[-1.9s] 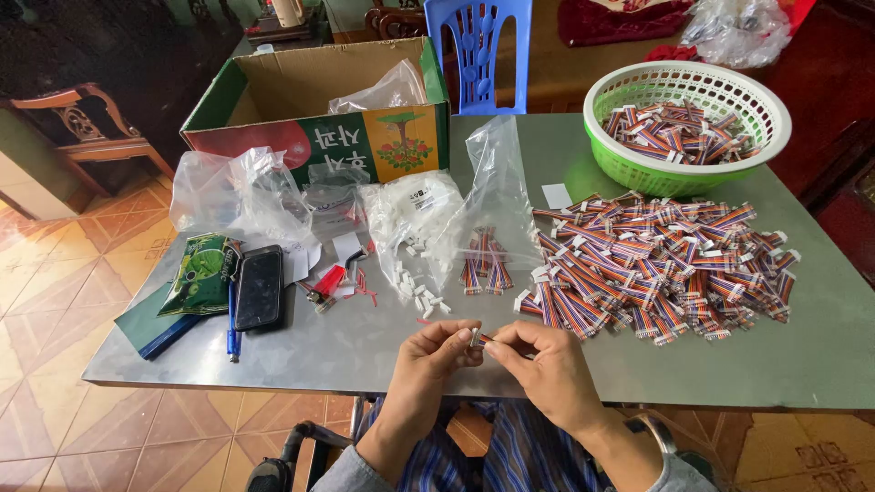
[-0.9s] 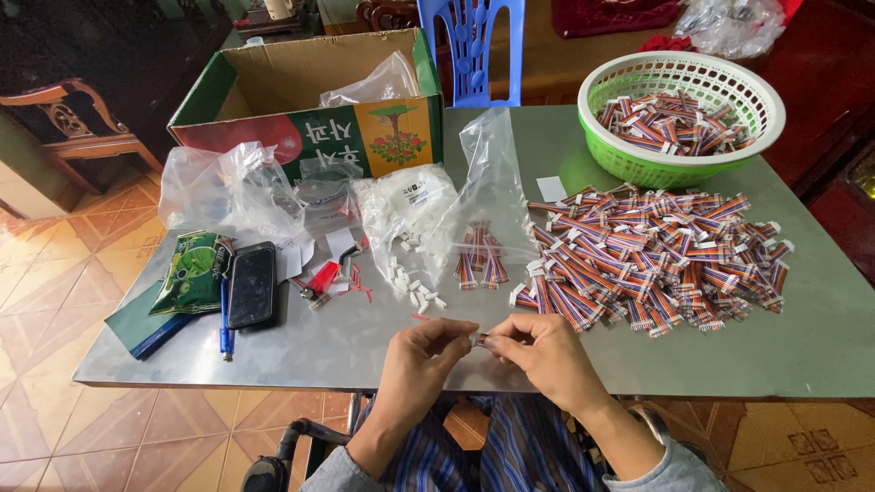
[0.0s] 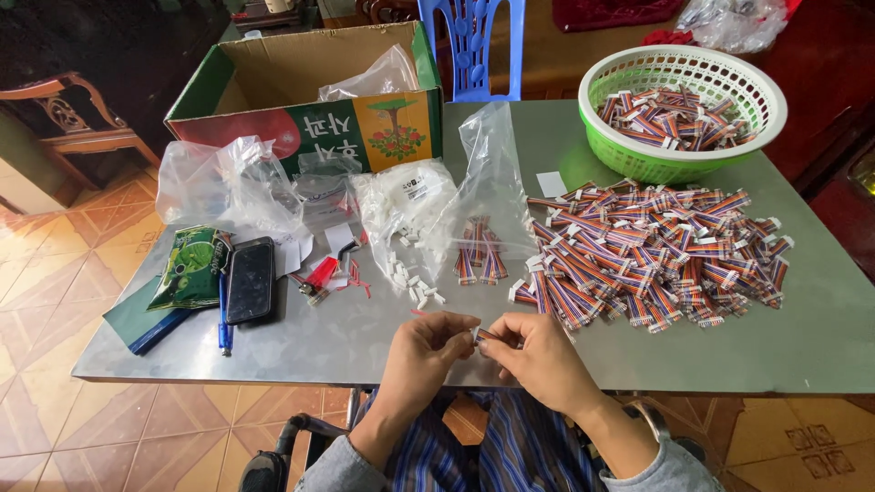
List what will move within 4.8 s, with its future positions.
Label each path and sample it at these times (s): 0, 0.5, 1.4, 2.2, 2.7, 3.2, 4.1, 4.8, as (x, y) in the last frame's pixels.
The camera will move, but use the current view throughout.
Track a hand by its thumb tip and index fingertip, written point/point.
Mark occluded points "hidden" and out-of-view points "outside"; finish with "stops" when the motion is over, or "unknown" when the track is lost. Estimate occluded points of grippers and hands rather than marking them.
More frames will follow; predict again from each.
striped ribbon cable: (491, 338) (483, 337) (480, 334) (525, 306) (528, 301) (528, 300) hidden hidden
small white plastic connector: (474, 333) hidden hidden (510, 297) (516, 289) (516, 290) hidden hidden
striped ribbon cable: hidden hidden hidden hidden hidden (464, 265) (490, 301) (482, 356)
left hand: (470, 336)/(479, 327) (461, 323)/(466, 344) (468, 319)/(464, 346) (485, 291)/(479, 277) (458, 280)/(468, 279) (444, 289)/(455, 283) (485, 338)/(465, 315) (471, 337)/(470, 323)
right hand: (480, 344)/(488, 357) (470, 343)/(477, 355) (471, 338)/(476, 352) (512, 307)/(514, 322) (518, 305)/(517, 315) (518, 304)/(516, 316) (479, 326)/(479, 338) (468, 340)/(473, 356)

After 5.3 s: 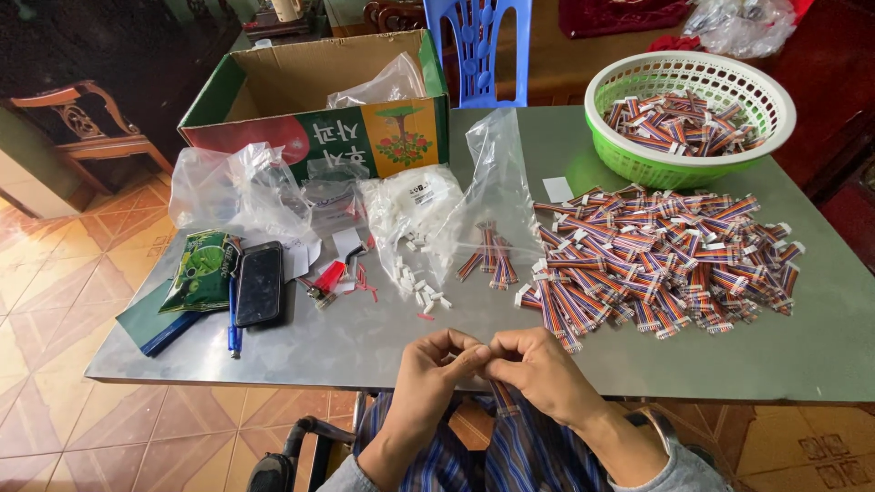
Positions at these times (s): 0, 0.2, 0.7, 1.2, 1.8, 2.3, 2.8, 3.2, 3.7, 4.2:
striped ribbon cable: (500, 390) (487, 355) (481, 347) (503, 325) (500, 334) (497, 338) stops
left hand: (487, 349)/(481, 359) (476, 339)/(468, 361) (471, 333)/(461, 356) (448, 304)/(455, 303) (467, 324)/(468, 319) (469, 324)/(478, 315) (473, 329)/(483, 325) (474, 341)/(483, 327) stops
right hand: (483, 367)/(494, 381) (474, 353)/(492, 373) (475, 347)/(483, 364) (499, 327)/(499, 338) (494, 333)/(487, 340) (489, 339)/(489, 350) (492, 340)/(500, 358) (495, 343)/(498, 360) (489, 336)/(496, 354) (487, 345)/(490, 359)

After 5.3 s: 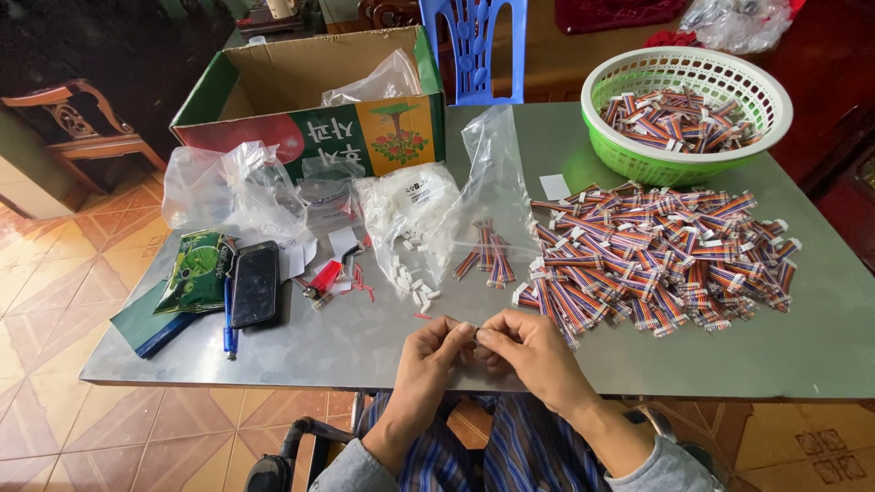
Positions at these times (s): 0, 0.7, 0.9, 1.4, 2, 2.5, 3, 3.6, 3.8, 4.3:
striped ribbon cable: (480, 336) (483, 332) (484, 326) (546, 296) (572, 255) hidden hidden hidden hidden hidden
striped ribbon cable: hidden hidden hidden hidden (473, 268) (490, 301) (486, 340) (483, 383) (494, 386) (477, 334)
left hand: (470, 325)/(470, 350) (467, 321)/(467, 343) (472, 318)/(471, 342) (518, 276)/(508, 275) (470, 288)/(471, 274) (488, 328)/(463, 312) (483, 365)/(460, 336) (477, 344)/(471, 351) (480, 348)/(478, 353) (471, 334)/(470, 325)
right hand: (478, 333)/(483, 350) (474, 337)/(492, 355) (477, 329)/(482, 352) (536, 295)/(541, 318) (569, 254)/(567, 242) (482, 327)/(480, 332) (478, 329)/(482, 335) (466, 356)/(479, 373) (470, 360)/(494, 377) (477, 339)/(478, 348)

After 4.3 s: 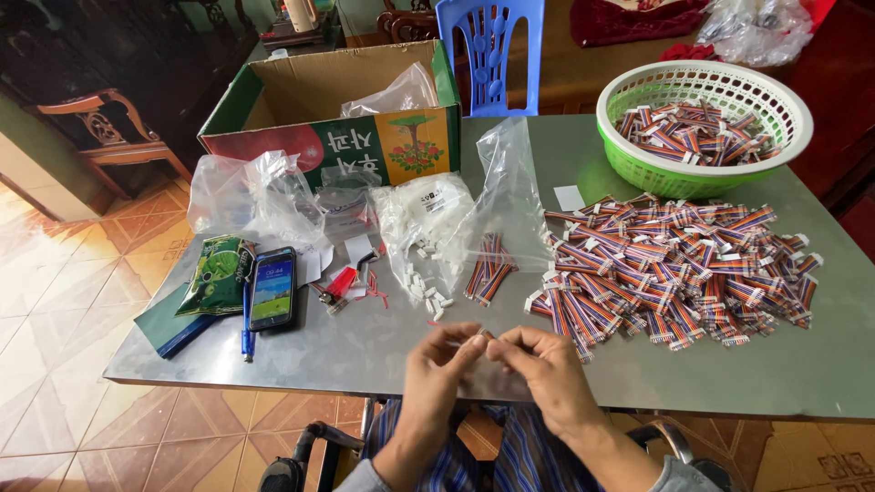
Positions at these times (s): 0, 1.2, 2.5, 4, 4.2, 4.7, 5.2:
striped ribbon cable: (489, 342) (508, 336) (506, 350) (506, 345) (499, 348) stops
small white plastic connector: hidden (475, 325) (490, 341) (491, 340) hidden hidden hidden
left hand: (484, 341)/(483, 332) (480, 330)/(476, 327) (483, 343)/(494, 330) (485, 339)/(494, 328) (483, 333)/(487, 354) (485, 339)/(487, 355) (482, 331)/(479, 354)
right hand: (489, 346)/(490, 355) (502, 339)/(497, 351) (503, 347)/(509, 369) (495, 348)/(499, 360) stops

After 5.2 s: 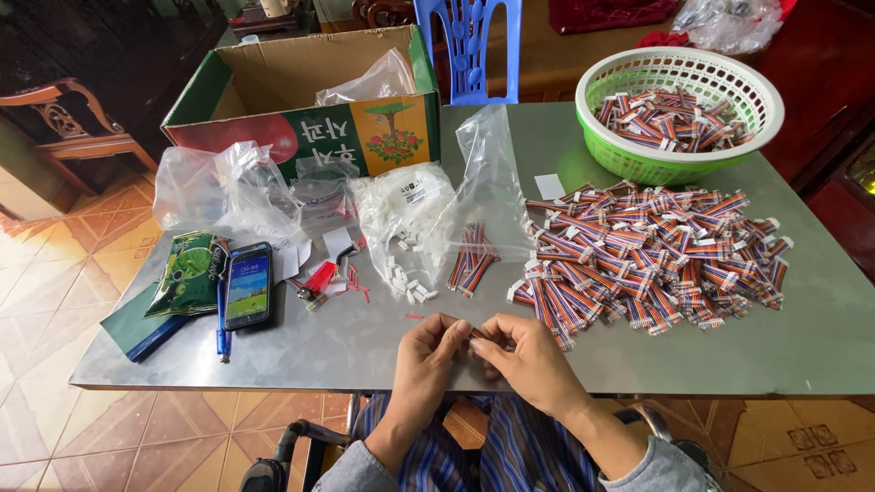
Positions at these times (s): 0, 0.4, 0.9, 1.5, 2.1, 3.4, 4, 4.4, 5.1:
striped ribbon cable: (481, 336) (481, 333) (501, 323) (514, 315) hidden hidden hidden hidden hidden
striped ribbon cable: hidden hidden hidden (468, 263) (503, 296) (488, 376) (502, 383) (480, 333) (500, 320)
left hand: (465, 323)/(463, 346) (465, 321)/(466, 342) (473, 299)/(473, 312) (457, 290)/(461, 289) (489, 321)/(469, 310) (482, 344)/(479, 347) (488, 343)/(481, 350) (476, 321)/(471, 341) (466, 310)/(468, 308)
right hand: (471, 339)/(481, 357) (473, 338)/(478, 351) (489, 321)/(495, 342) (501, 315)/(508, 334) (487, 318)/(487, 327) (472, 356)/(481, 374) (480, 361)/(506, 371) (479, 332)/(474, 346) (496, 321)/(504, 342)

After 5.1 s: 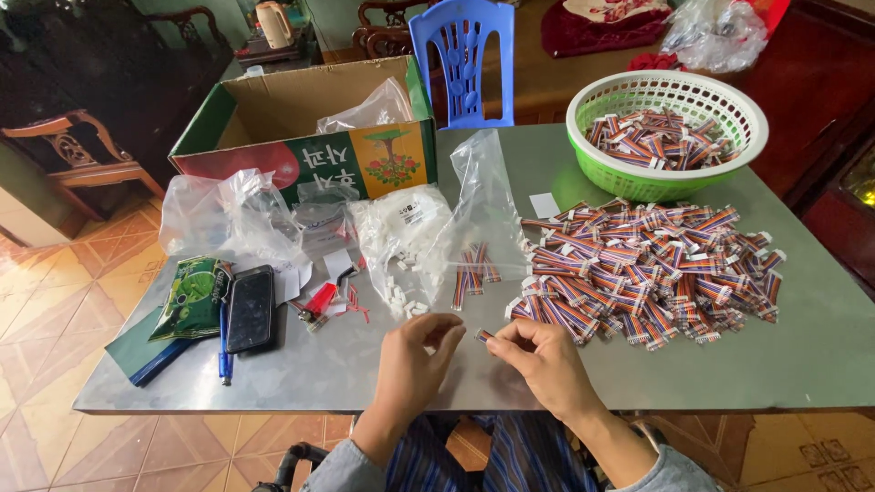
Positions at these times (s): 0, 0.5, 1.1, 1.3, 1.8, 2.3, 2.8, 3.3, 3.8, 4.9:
striped ribbon cable: (494, 340) (488, 352) (492, 353) (493, 354) (490, 352) (486, 356) (485, 363) (486, 355) (493, 360) (478, 358)
left hand: (460, 330)/(462, 328) (456, 341)/(465, 331) (460, 343)/(467, 335) (460, 344)/(468, 337) (458, 343)/(466, 337) (460, 346)/(470, 340) (463, 360)/(472, 345) (467, 357)/(472, 347) (467, 355)/(475, 345) (471, 348)/(470, 368)
right hand: (489, 341)/(498, 362) (479, 352)/(476, 360) (479, 352)/(478, 364) (480, 352)/(483, 370) (476, 351)/(483, 370) (480, 355)/(489, 376) (483, 359)/(486, 372) (481, 354)/(486, 371) (480, 365)/(488, 378) (476, 354)/(477, 371)

